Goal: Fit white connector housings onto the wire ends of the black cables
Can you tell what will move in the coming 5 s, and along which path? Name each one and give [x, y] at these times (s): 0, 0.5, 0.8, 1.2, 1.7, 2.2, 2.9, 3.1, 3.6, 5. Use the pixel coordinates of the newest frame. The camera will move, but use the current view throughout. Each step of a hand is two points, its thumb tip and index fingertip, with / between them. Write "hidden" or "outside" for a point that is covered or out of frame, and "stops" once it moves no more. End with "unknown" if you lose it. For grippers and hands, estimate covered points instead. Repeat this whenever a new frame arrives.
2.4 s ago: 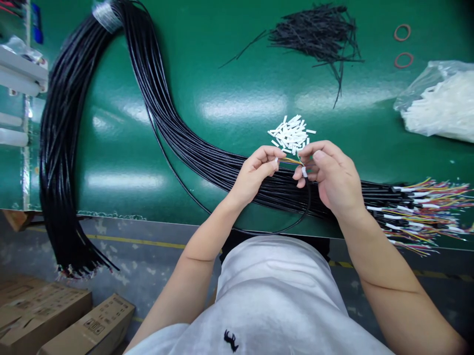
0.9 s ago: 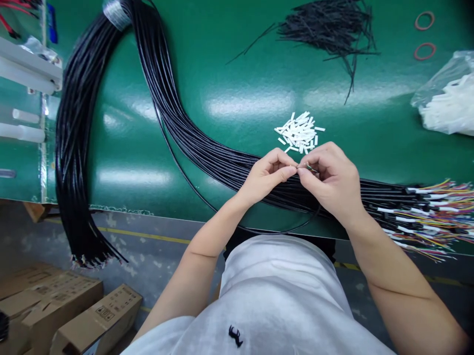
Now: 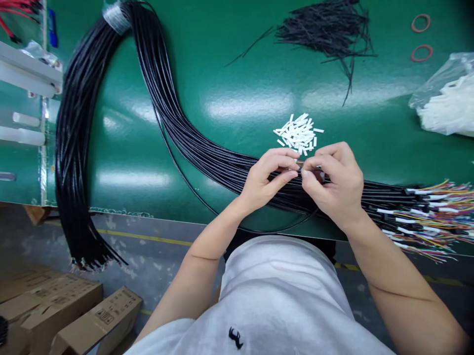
left hand: [297, 178]/[299, 170] [297, 171]/[296, 157] [298, 169]/[293, 163] [298, 168]/[293, 163] [300, 170]/[291, 163] [300, 174]/[289, 166] [296, 165]/[294, 160] [297, 165]/[296, 162] [297, 169]/[289, 167] [294, 171]/[300, 164]

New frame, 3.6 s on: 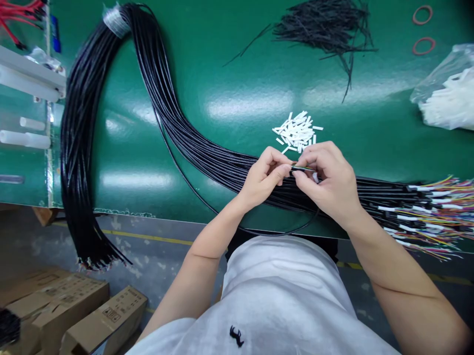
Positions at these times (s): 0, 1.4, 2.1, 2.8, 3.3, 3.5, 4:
left hand: [295, 167]/[287, 166] [292, 169]/[298, 162] [296, 169]/[294, 159] [298, 169]/[293, 162] [297, 169]/[292, 161] [292, 160]/[288, 154] [297, 170]/[289, 171]

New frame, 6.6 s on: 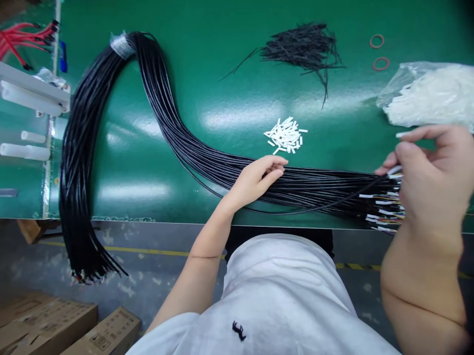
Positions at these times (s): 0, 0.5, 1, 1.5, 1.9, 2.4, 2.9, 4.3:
black cable with colored wire ends: [203, 186] [193, 189] [200, 177] [219, 183] stops
black cable with colored wire ends: hidden hidden hidden [333, 141] [320, 185] [225, 186] [225, 176] [225, 181]
large bundle of black cables: [176, 136] [178, 132] [181, 127] stops
left hand: [283, 171]/[287, 165] [293, 211]/[301, 166] [309, 175]/[308, 152] [308, 141]/[314, 141] [293, 190]/[297, 187] [311, 161]/[302, 162] [313, 154]/[295, 164] [298, 157]/[287, 168]
right hand: [397, 148]/[400, 138] [354, 209]/[350, 208] [387, 185]/[387, 177] [419, 217]/[429, 213] [430, 132]/[379, 136] [290, 181]/[297, 198] [288, 171]/[295, 192] [295, 163]/[299, 171]

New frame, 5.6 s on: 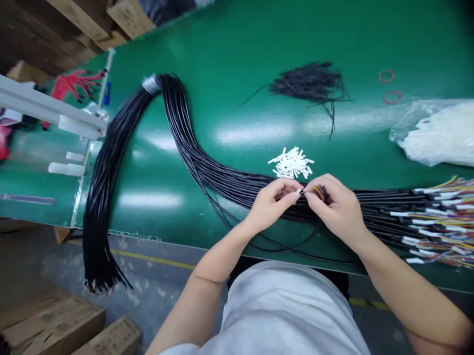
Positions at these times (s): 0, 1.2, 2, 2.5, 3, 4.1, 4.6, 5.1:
right hand: [309, 193]/[308, 197] [310, 195]/[307, 202] [310, 195]/[308, 202] [311, 195]/[307, 201] [308, 196]/[306, 201] [306, 194]/[313, 201] [299, 198]/[307, 200] [315, 186]/[320, 191]

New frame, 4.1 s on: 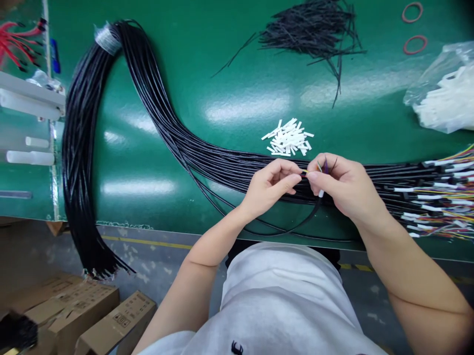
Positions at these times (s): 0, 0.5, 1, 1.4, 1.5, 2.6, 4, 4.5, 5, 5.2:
left hand: [304, 177]/[300, 174] [307, 178]/[297, 174] [304, 174]/[293, 178] [304, 177]/[294, 180] [304, 180]/[297, 180] [308, 184]/[299, 176] [298, 166]/[289, 173] [299, 172]/[291, 180] [306, 176]/[300, 174] [304, 174]/[297, 172]
right hand: [304, 172]/[311, 180] [296, 177]/[305, 178] [315, 162]/[321, 167] [301, 178]/[306, 181] [305, 176]/[307, 182] [309, 177]/[312, 186] [308, 167]/[312, 174] [297, 176]/[298, 172] [308, 174]/[306, 182] [301, 177]/[297, 184]

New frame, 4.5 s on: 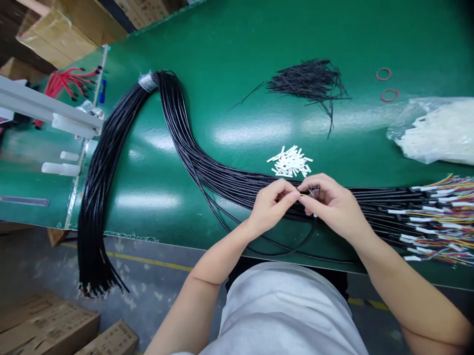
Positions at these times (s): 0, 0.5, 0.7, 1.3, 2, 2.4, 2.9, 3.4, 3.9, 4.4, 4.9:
small white connector housing: hidden [298, 196] [298, 196] [297, 194] [296, 196] [294, 194] [295, 195] [297, 195] [298, 198] [289, 188] hidden
left hand: [300, 192]/[293, 199] [306, 195]/[301, 194] [304, 194]/[298, 192] [306, 196]/[298, 192] [305, 194]/[296, 191] [303, 193]/[295, 191] [301, 195]/[298, 190] [302, 196]/[297, 191] [305, 201]/[301, 195] [295, 187]/[290, 187] [294, 186]/[290, 187]
right hand: [298, 196]/[299, 192] [308, 194]/[307, 201] [302, 197]/[299, 203] [302, 194]/[299, 200] [305, 195]/[302, 201] [304, 193]/[301, 199] [306, 194]/[304, 199] [306, 193]/[305, 198] [305, 194]/[304, 199] [315, 182]/[308, 186] [314, 181]/[310, 185]

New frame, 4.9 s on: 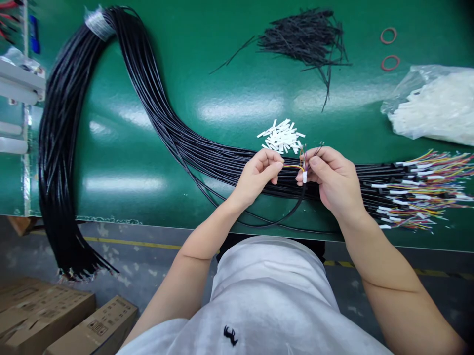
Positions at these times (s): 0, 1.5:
left hand: [285, 161]/[280, 163] [302, 177]/[298, 164]
right hand: [307, 155]/[302, 160] [297, 171]/[304, 173]

